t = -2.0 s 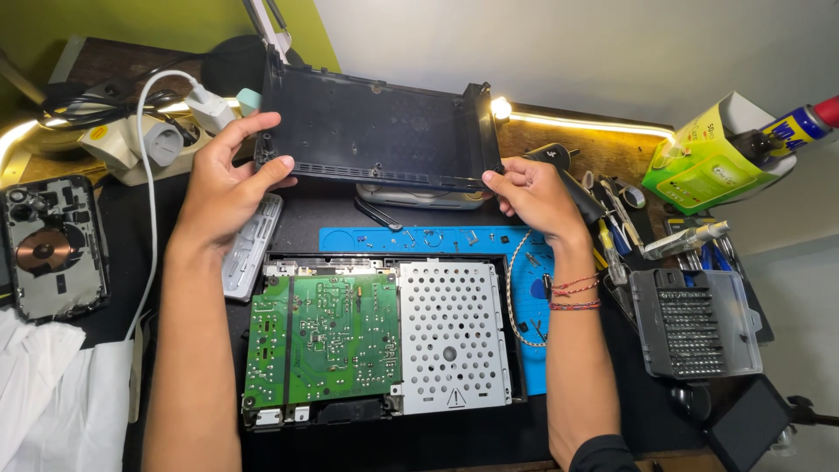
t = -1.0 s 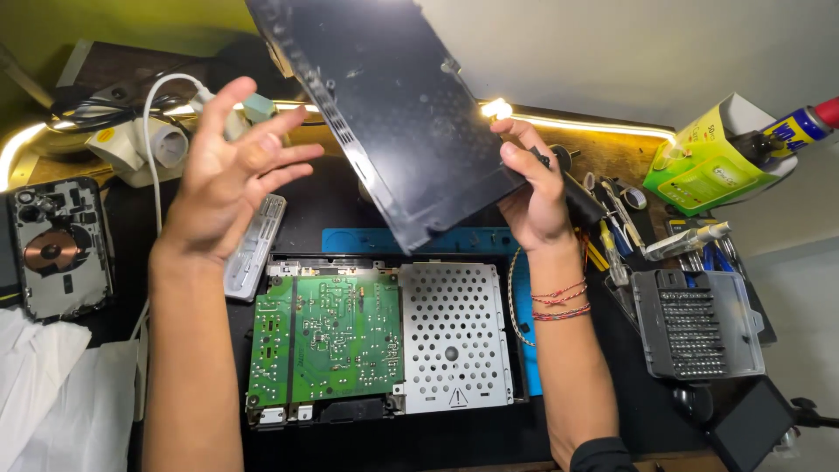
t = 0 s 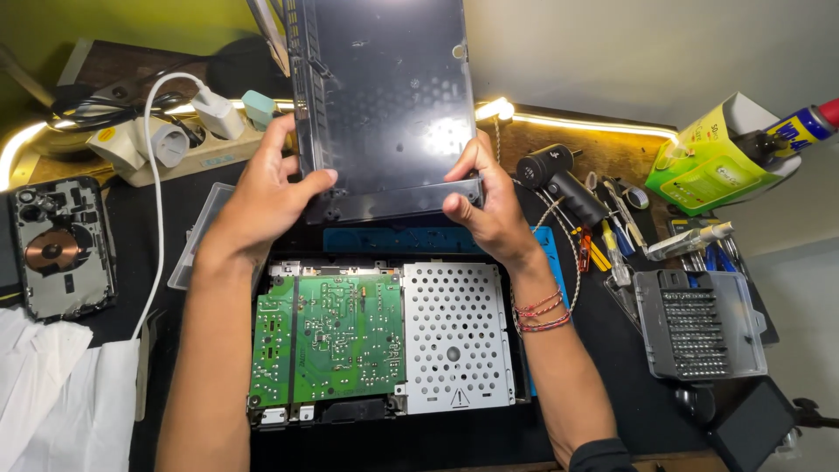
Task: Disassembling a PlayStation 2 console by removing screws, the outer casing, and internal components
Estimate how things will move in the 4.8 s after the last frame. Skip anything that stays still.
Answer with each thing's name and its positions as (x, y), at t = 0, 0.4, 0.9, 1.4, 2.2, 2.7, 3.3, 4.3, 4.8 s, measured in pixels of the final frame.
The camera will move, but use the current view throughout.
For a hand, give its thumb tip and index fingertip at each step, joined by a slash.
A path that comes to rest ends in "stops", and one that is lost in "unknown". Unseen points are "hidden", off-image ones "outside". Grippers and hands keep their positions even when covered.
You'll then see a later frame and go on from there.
black plastic console cover: (387, 92) (375, 150) (341, 161) (370, 165) (390, 150) (400, 149) (451, 190) (451, 188) (441, 169)
left hand: (333, 177)/(316, 119) (266, 175)/(280, 123) (165, 105)/(194, 102) (266, 129)/(256, 121) (288, 157)/(276, 122) (295, 161)/(267, 102) (350, 273)/(328, 232) (336, 257)/(327, 205) (338, 228)/(317, 169)
right hand: (452, 201)/(451, 185) (514, 144)/(517, 98) (487, 147)/(497, 139) (501, 149)/(499, 140) (504, 160)/(513, 151) (504, 171)/(512, 156) (499, 266)/(479, 223) (532, 213)/(531, 165) (529, 192)/(531, 163)

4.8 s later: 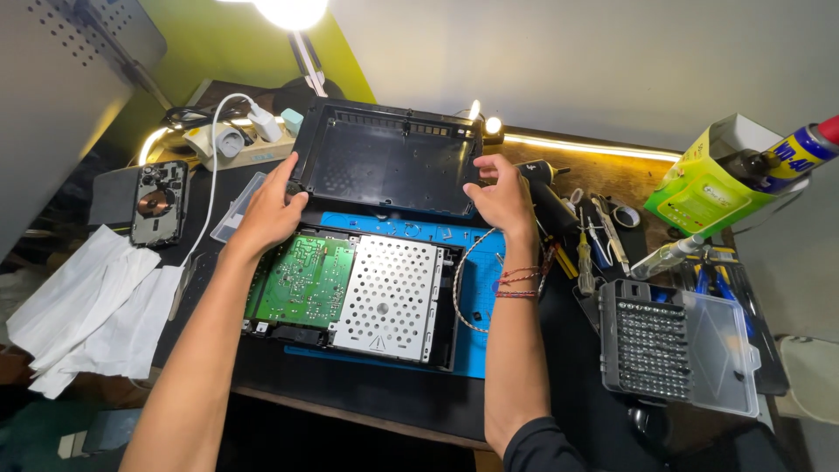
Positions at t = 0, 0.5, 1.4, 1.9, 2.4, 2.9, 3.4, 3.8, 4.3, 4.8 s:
perforated metal shield: (388, 296) (388, 296) (386, 299) (385, 299) (389, 297) (394, 295) (386, 285) (409, 263) (444, 199) (442, 165)
left hand: (301, 195)/(295, 154) (293, 267)/(281, 215) (293, 325)/(277, 265) (302, 325)/(302, 284) stops
right hand: (467, 187)/(475, 165) (376, 253)/(385, 198) (359, 364)/(319, 252) (351, 365)/(317, 251) (356, 364)/(325, 247) (361, 364)/(326, 249) (364, 353)/(316, 236) (367, 283)/(324, 198) (464, 158)/(391, 142) (462, 156)/(427, 148)

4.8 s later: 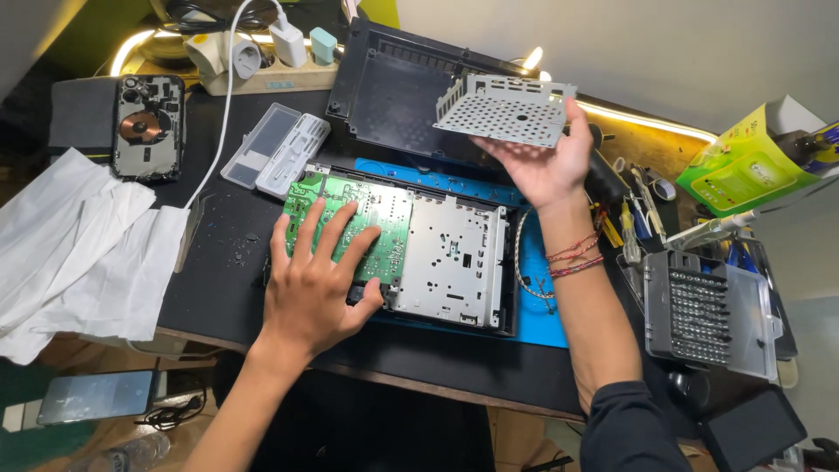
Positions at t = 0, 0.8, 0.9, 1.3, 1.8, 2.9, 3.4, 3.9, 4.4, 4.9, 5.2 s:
perforated metal shield: (506, 113) (482, 116) stops
green and brown power supply board: (347, 229) (347, 229) (347, 229) (343, 227) (339, 228) (339, 230) (335, 227) (333, 226) (337, 222) (330, 220) (332, 215)
left hand: (374, 281)/(375, 232) (374, 280)/(374, 233) (371, 280)/(371, 225) (323, 245)/(287, 184) (318, 242)/(287, 181) (283, 229)/(277, 225) (274, 224)/(274, 227) (273, 221)/(274, 223) (274, 218)/(275, 219) (273, 218)/(274, 212) (274, 219)/(274, 212)
right hand: (571, 97)/(516, 87) (475, 144)/(491, 93) (433, 195)/(436, 126) (397, 298)/(378, 162) (387, 293)/(366, 162) (400, 241)/(375, 229) (399, 231)/(383, 238) (399, 227)/(388, 237) (401, 221)/(388, 235) (398, 213)/(379, 227) (402, 207)/(384, 207)

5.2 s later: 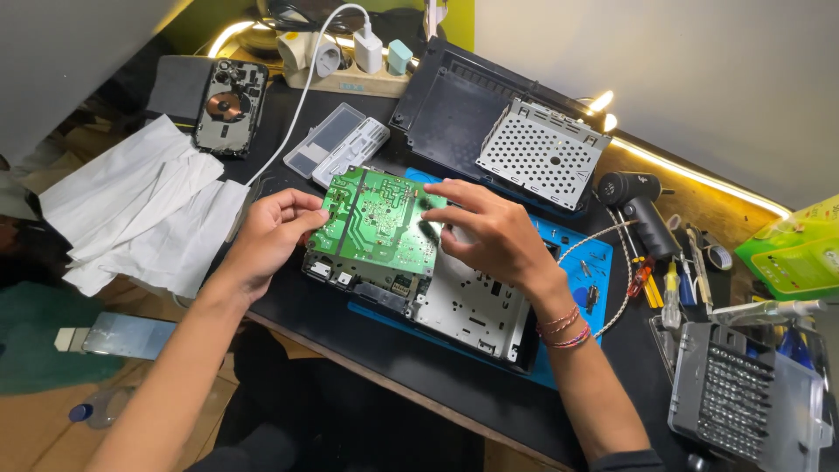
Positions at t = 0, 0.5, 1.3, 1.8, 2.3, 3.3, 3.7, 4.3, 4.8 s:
green and brown power supply board: (378, 220) (383, 224) (364, 211) (341, 179) (286, 152) (230, 195) (234, 200) (241, 176) (244, 184)
white power cable connector: hidden hidden hidden hidden (284, 232) (268, 241) (272, 239) (277, 222) hidden
left hand: (324, 214)/(325, 207) (335, 222)/(329, 214) (315, 206)/(321, 207) (328, 229)/(318, 177) (282, 204)/(267, 231) (273, 232)/(281, 205) (285, 249)/(294, 224) (256, 209)/(260, 217) (263, 221)/(279, 223)
right hand: (445, 227)/(428, 224) (443, 251)/(431, 196) (412, 240)/(412, 176) (384, 207)/(391, 143) (330, 230)/(321, 154) (258, 251)/(282, 243) (262, 255)/(290, 238) (274, 240)/(294, 221) (286, 232)/(293, 216)

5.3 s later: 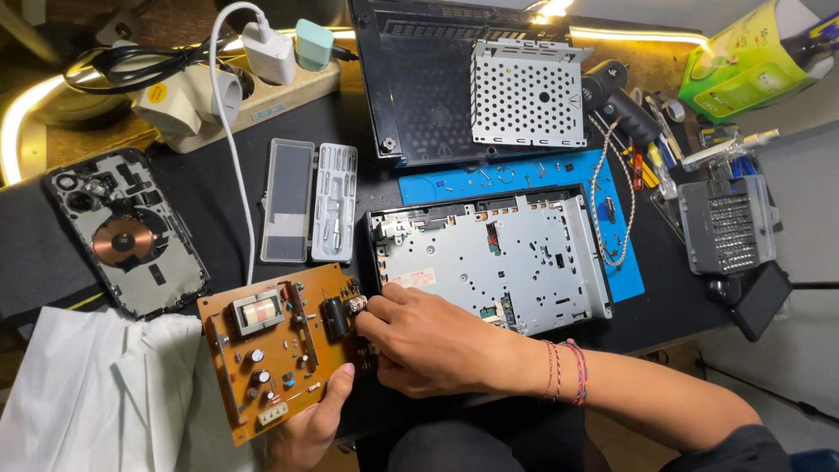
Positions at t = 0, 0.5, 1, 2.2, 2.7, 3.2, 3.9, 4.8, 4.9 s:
green and brown power supply board: (281, 349) (280, 347) (291, 354) (294, 322) (292, 337) (294, 331) (301, 335) (284, 358) (286, 372)
white power cable connector: hidden hidden hidden (389, 376) (361, 369) (363, 363) (365, 376) stops
left hand: (350, 371)/(341, 350) (348, 366)/(347, 367) (348, 369)/(313, 346) (350, 347)/(323, 310) (366, 366)/(345, 305) (345, 344)/(304, 301) (356, 344)/(309, 321) (342, 353)/(282, 321) (348, 358)/(281, 328)
right hand: (380, 358)/(384, 343) (385, 353)/(384, 334) (397, 372)/(396, 333) (398, 405)/(397, 366) (375, 391)/(376, 361) (378, 375)/(382, 357) (380, 389)/(379, 374) (382, 365)/(375, 368) (380, 368)/(373, 366)

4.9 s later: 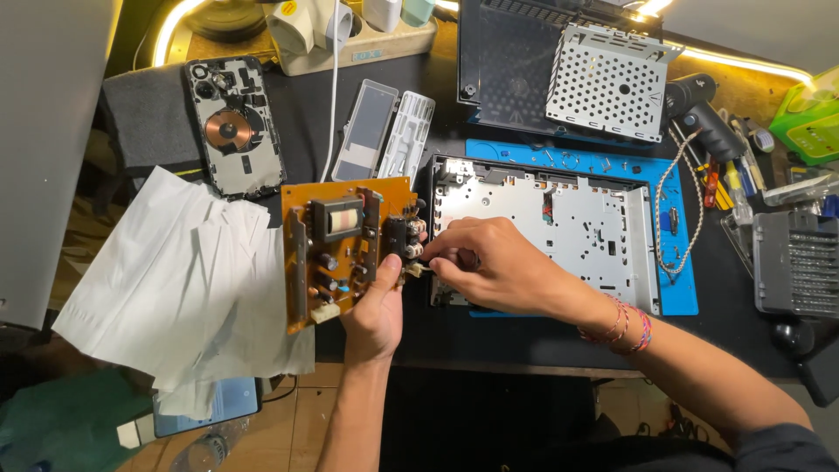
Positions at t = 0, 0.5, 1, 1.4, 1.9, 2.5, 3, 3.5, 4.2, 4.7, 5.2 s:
green and brown power supply board: (349, 249) (360, 271) (382, 274) (394, 282) (306, 253) (344, 233) (496, 278) (564, 255) (574, 277) (746, 232) (689, 184)
white power cable connector: (416, 269) hidden hidden hidden (419, 278) hidden hidden hidden hidden (454, 298) (454, 298)
left hand: (405, 252)/(353, 210) (410, 272)/(375, 235) (412, 269)/(378, 247) (425, 283)/(411, 251) (347, 254)/(311, 234) (385, 280)/(341, 220) (498, 298)/(488, 275) (523, 305)/(502, 237) (519, 312)/(506, 246) (743, 257)/(705, 215) (709, 180)/(688, 183)
right hand: (433, 262)/(425, 265) (412, 281)/(429, 276) (412, 276)/(431, 279) (411, 274)/(433, 279) (413, 284)/(429, 282) (464, 234)/(437, 212) (547, 239)/(522, 236) (615, 243)/(598, 237) (629, 259)/(614, 272) (794, 276)/(767, 234) (778, 174)/(731, 190)

